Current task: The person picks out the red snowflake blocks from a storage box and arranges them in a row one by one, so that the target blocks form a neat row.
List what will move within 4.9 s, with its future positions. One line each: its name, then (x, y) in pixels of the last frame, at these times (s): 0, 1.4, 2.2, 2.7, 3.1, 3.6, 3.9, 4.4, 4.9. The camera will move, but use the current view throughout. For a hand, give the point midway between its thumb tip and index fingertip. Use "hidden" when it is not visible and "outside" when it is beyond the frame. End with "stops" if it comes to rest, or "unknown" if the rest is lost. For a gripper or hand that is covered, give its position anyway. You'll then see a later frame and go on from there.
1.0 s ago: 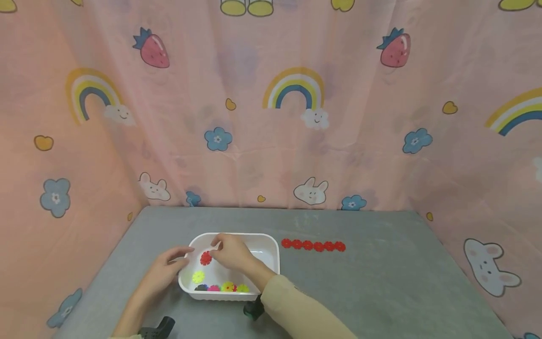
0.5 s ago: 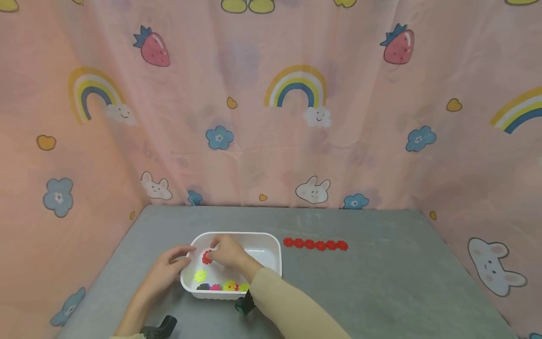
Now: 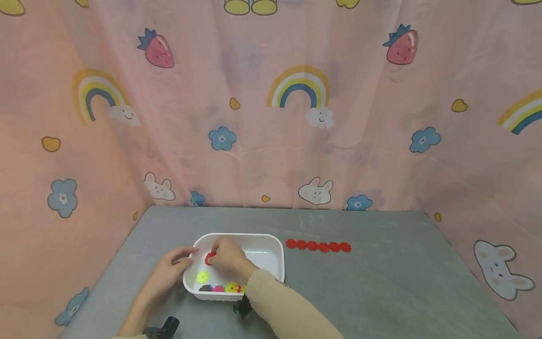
red snowflake block: (210, 257) (211, 261) (220, 261) (230, 259) (249, 256) (287, 250) (316, 249) (349, 246) (357, 245)
right hand: (220, 258) (221, 264) (230, 260) (242, 258) (260, 255) (298, 248) (326, 246) (358, 243) (367, 241)

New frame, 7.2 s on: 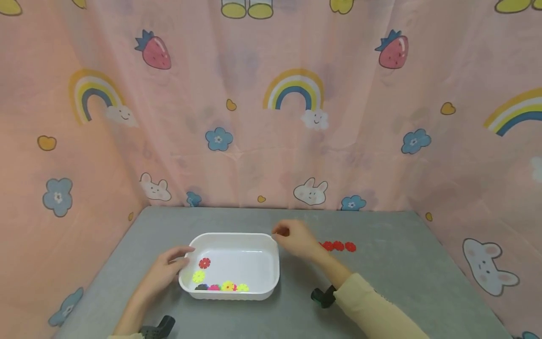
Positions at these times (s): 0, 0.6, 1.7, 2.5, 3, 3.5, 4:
right hand: (280, 235) (244, 240) (211, 257) (214, 264) stops

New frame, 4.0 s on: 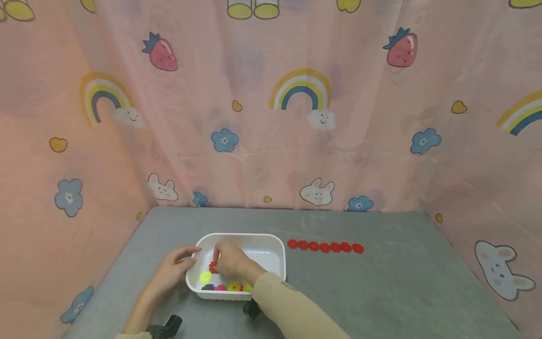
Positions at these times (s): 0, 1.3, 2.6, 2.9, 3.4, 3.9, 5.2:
red snowflake block: (213, 267) (265, 243) (338, 240) (344, 240) (357, 242) (367, 245) (370, 249)
right hand: (225, 264) (276, 240) (348, 237) (353, 238) (365, 239) (375, 242) (373, 239)

